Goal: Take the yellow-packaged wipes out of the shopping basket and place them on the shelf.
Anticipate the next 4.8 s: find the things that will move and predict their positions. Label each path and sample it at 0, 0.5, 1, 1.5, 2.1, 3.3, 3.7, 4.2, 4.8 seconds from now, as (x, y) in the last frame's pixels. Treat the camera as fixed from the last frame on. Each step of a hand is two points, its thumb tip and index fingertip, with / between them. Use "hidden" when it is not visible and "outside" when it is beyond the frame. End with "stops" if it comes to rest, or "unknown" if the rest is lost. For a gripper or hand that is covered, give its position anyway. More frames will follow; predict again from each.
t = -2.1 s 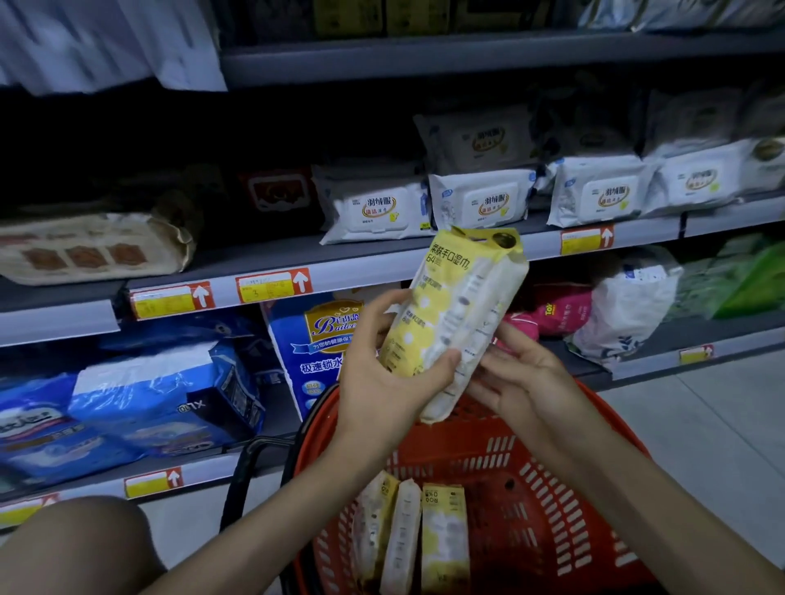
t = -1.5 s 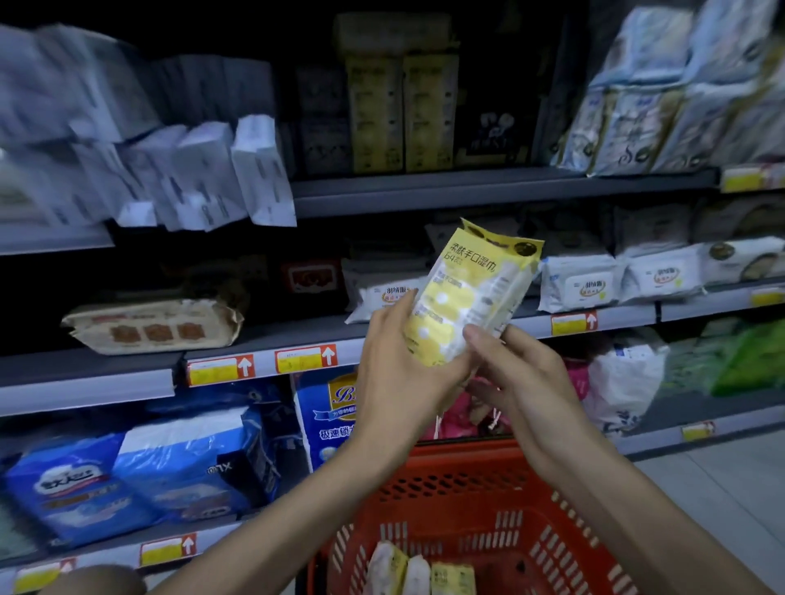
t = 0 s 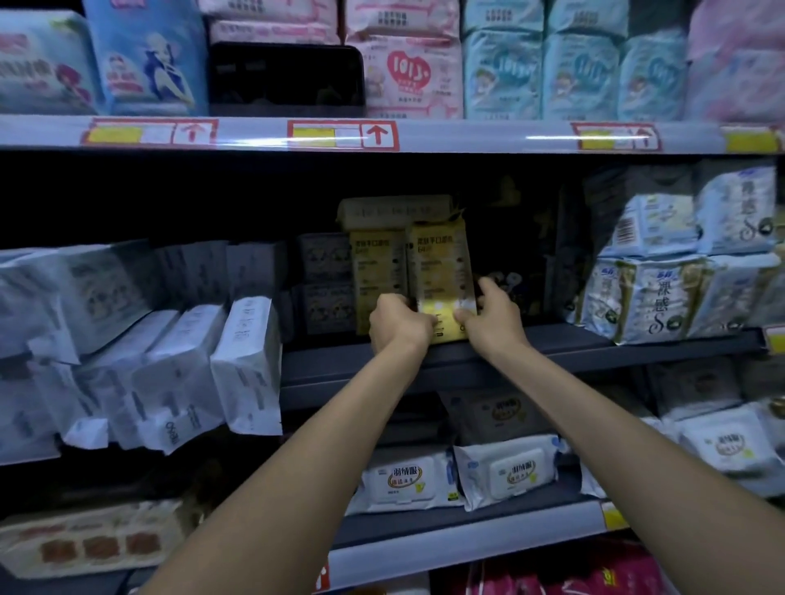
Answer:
left hand: (434, 315)/(413, 309) (442, 334)/(411, 291) (492, 552)/(454, 430) outside outside outside outside outside outside
right hand: (459, 310)/(465, 292) (466, 332)/(503, 271) (528, 570)/(537, 421) outside outside outside outside outside outside

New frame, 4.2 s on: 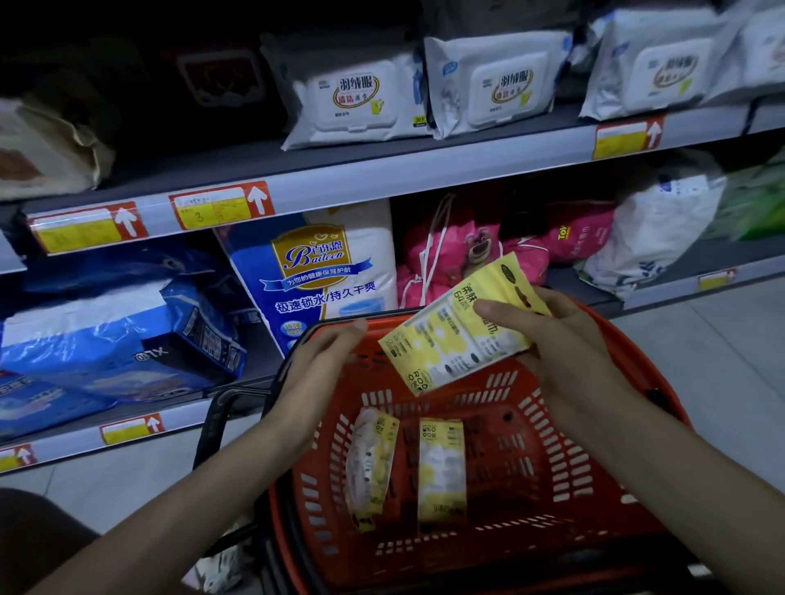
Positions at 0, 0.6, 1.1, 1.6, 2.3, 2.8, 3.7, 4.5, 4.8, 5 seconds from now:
yellow wipes pack: (464, 324) (446, 351) (414, 310) (416, 308) (449, 227) outside outside outside stops
left hand: (364, 319)/(374, 330) (422, 366)/(450, 373) (419, 336)/(383, 281) (414, 337)/(376, 288) (391, 261)/(421, 257) (413, 73)/(339, 1) outside outside outside (408, 222)/(380, 104)
right hand: (475, 311)/(500, 287) (496, 273)/(459, 280) (473, 319)/(452, 313) (455, 352)/(435, 301) (469, 291)/(472, 242) (477, 71)/outside outside outside outside (483, 224)/(526, 72)

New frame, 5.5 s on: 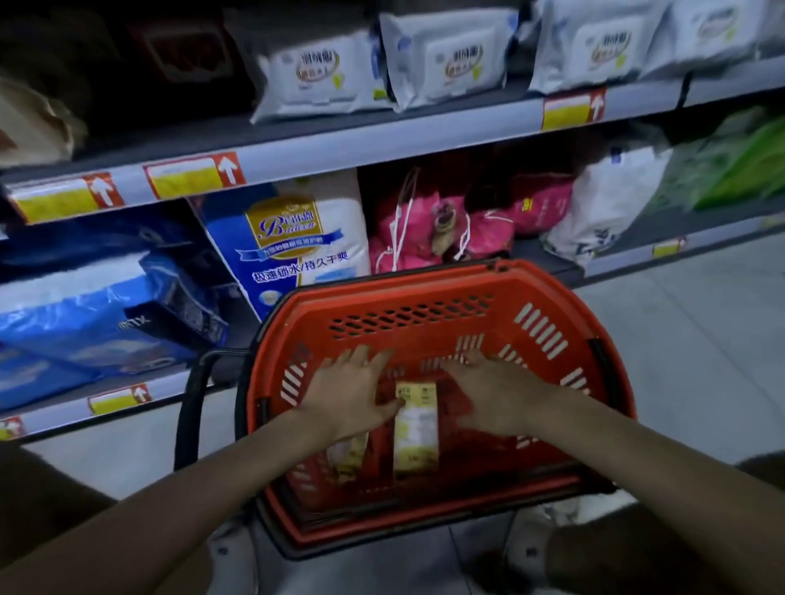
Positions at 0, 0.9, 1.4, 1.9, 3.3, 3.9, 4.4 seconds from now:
yellow wipes pack: (416, 427) (421, 424) (416, 424) (429, 389) (422, 244) (484, 59) outside
left hand: (403, 399)/(391, 347) (440, 439)/(397, 422) (423, 440)/(395, 423) (407, 397)/(384, 389) (327, 197)/(371, 220) (423, 150)/(430, 131) outside
right hand: (450, 417)/(441, 360) (482, 410)/(452, 391) (482, 409)/(468, 399) (469, 395)/(457, 387) (417, 295)/(410, 261) (523, 136)/(442, 111) outside

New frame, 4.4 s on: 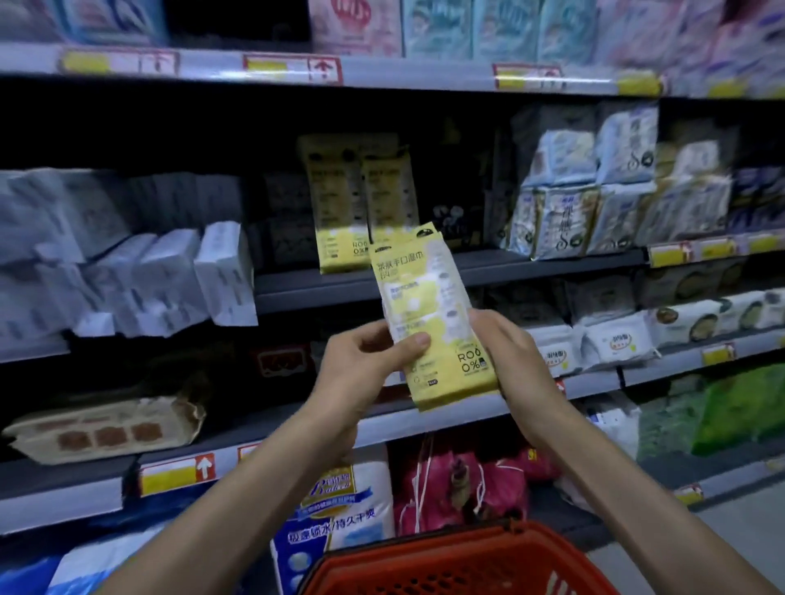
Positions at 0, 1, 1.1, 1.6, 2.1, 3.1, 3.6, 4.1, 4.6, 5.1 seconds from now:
yellow wipes pack: (432, 317) (397, 210) (397, 209) (400, 204) stops
yellow wipes pack: outside outside outside outside outside outside outside (407, 585) (410, 560) (422, 496)
left hand: (425, 342)/(422, 330) (396, 259)/(371, 229) (394, 266)/(374, 231) (417, 405)/(396, 330) outside/(404, 550) outside outside (428, 573)/(399, 576) (398, 573)/(391, 567) (408, 536)/(389, 498)
right hand: (465, 309)/(448, 323) (414, 251)/(439, 210) (421, 255)/(443, 216) (424, 389)/(446, 320) outside/(459, 527) outside outside outside/(411, 590) outside/(419, 558) (449, 525)/(436, 486)

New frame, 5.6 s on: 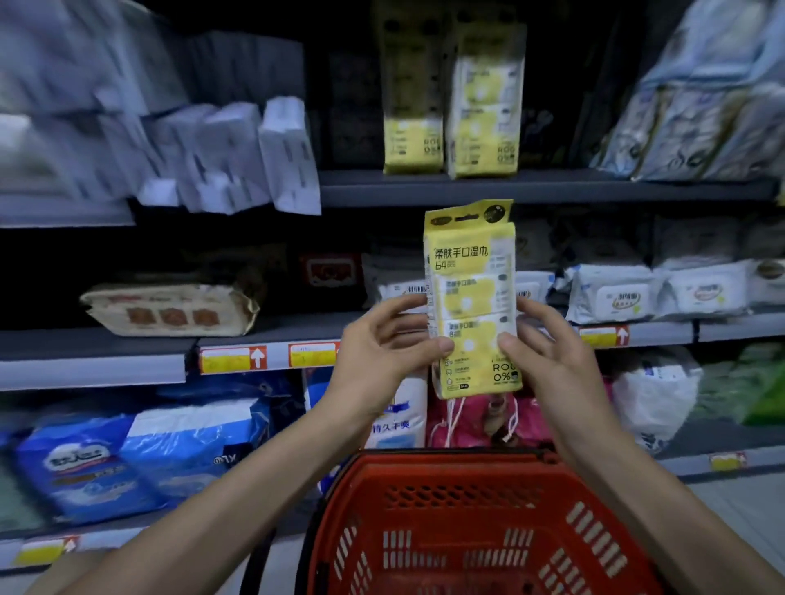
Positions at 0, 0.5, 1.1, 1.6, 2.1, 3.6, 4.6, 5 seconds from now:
yellow wipes pack: (472, 301) (442, 107) (422, 102) (420, 86) (418, 95) stops
bunch of slim gray-white wipes packs: (184, 135) (184, 135) (184, 135) (184, 135) (184, 135) (184, 135) (184, 135) (218, 152)
left hand: (451, 345)/(427, 300) (418, 141)/(395, 111) (411, 147)/(390, 119) (421, 125)/(401, 91) (142, 177)/(108, 31) outside (129, 99)/(23, 39) (167, 99)/(77, 58)
right hand: (503, 336)/(508, 300) (465, 138)/(455, 111) (445, 149)/(462, 108) (438, 131)/(471, 71) (184, 173)/(225, 37) outside (212, 143)/(246, 75) (209, 147)/(238, 98)

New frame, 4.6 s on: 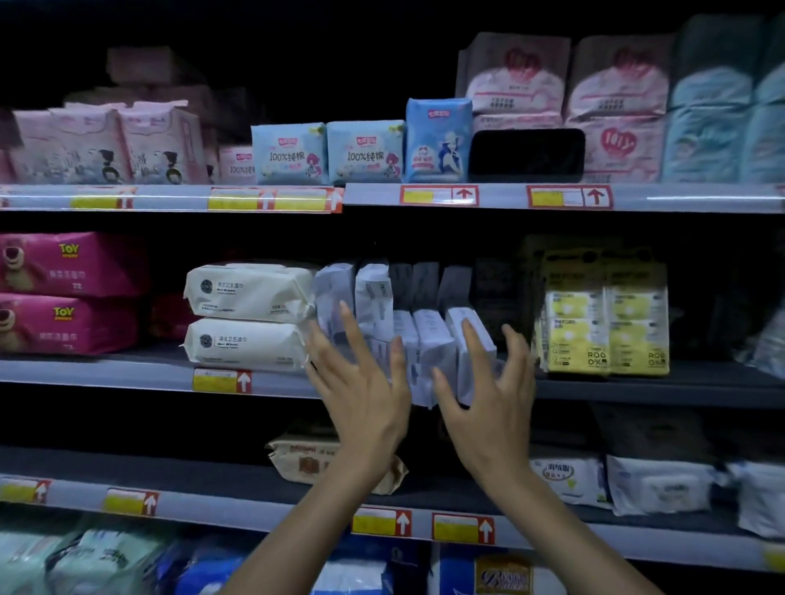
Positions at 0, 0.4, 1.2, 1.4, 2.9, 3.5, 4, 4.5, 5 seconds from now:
bunch of slim gray-white wipes packs: (399, 337) (394, 329) (383, 328) (387, 328) (383, 327) (388, 328) (382, 332) stops
left hand: (395, 341)/(340, 306) (396, 322)/(345, 298) (367, 325)/(319, 293) (348, 305)/(296, 267) (415, 341)/(394, 297) (416, 349)/(403, 303) (489, 362)/(476, 308) (581, 367)/(551, 311) (597, 365)/(541, 335)
right hand: (440, 368)/(468, 322) (420, 357)/(443, 322) (406, 328)/(428, 293) (368, 311)/(404, 280) (429, 349)/(441, 323) (457, 369)/(441, 313) (531, 366)/(516, 311) (652, 373)/(651, 320) (626, 360)/(648, 300)

